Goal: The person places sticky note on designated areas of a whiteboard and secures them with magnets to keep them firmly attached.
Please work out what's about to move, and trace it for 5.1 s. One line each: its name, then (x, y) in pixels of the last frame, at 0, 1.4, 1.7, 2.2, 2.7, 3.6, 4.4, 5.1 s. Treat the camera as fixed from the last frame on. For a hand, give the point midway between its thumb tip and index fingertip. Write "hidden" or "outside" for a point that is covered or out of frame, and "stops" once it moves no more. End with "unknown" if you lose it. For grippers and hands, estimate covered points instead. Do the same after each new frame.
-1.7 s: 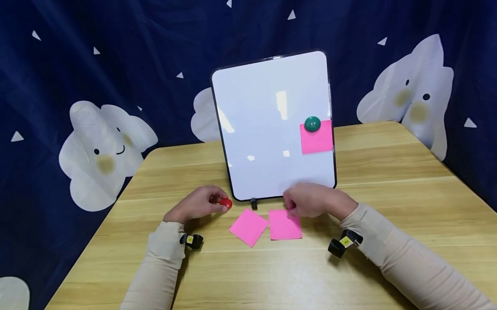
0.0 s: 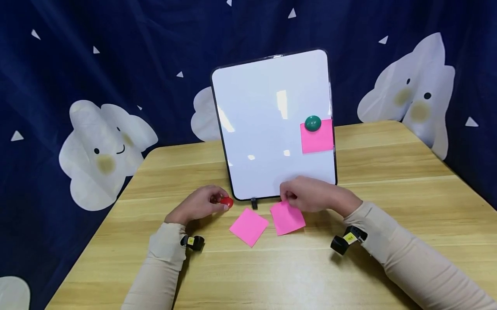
pink sticky note: (287, 218) (282, 202) (281, 198) (279, 194) (282, 183) (284, 160) (286, 151) (285, 145)
right hand: (286, 203) (284, 194) (284, 191) (283, 188) (286, 175) (290, 154) (292, 145) (292, 140)

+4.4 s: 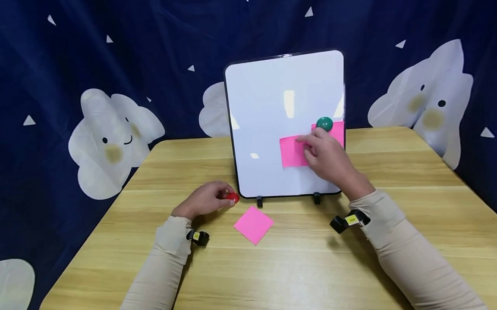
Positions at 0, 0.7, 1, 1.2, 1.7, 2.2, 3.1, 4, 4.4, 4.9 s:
pink sticky note: (295, 152) (295, 145) stops

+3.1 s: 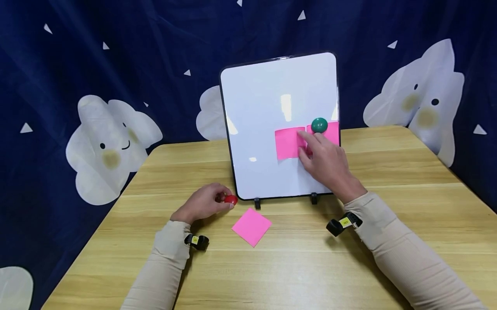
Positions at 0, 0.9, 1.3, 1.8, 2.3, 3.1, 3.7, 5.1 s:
round red magnet: (231, 200) (228, 197) (226, 195) (226, 192) (224, 190) (224, 184) (222, 181) (223, 174)
left hand: (230, 204) (227, 200) (226, 197) (226, 195) (224, 193) (222, 187) (221, 184) (224, 176)

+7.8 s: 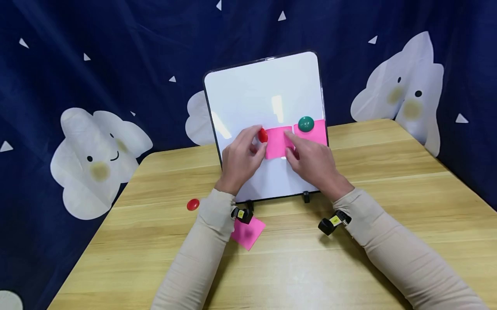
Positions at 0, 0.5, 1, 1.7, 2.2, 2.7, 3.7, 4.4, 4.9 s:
round red magnet: (263, 135) (266, 132) (273, 127) stops
left hand: (263, 135) (268, 132) (275, 127) (278, 126) (278, 125) (274, 127) (248, 156) (245, 162) (228, 169)
right hand: (285, 141) (284, 141) (285, 141) (285, 140) (286, 140) (286, 140) (279, 151) (264, 170) (252, 193)

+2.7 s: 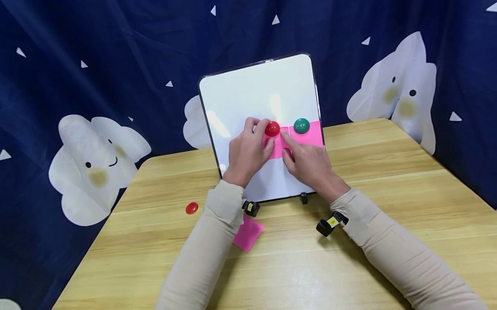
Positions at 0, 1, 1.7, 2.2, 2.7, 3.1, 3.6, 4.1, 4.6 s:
left hand: (270, 129) (245, 159) (242, 165) (225, 172) (210, 184) (200, 191) (193, 197) (192, 202) (194, 203)
right hand: (282, 142) (276, 153) (262, 172) (250, 195) (246, 213) (248, 218) (249, 221) (250, 225) (258, 224)

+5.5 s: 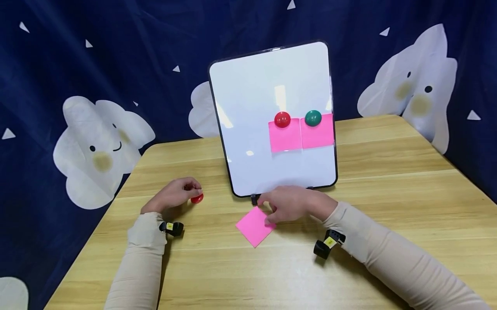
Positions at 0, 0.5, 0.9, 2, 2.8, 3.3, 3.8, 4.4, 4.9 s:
pink sticky note: (256, 226) (256, 226) (258, 226) (276, 240) (272, 236) (268, 232) (264, 224) (259, 211) (259, 206)
right hand: (260, 216) (262, 221) (262, 220) (265, 219) (270, 221) (270, 217) (268, 210) (265, 204) (264, 200)

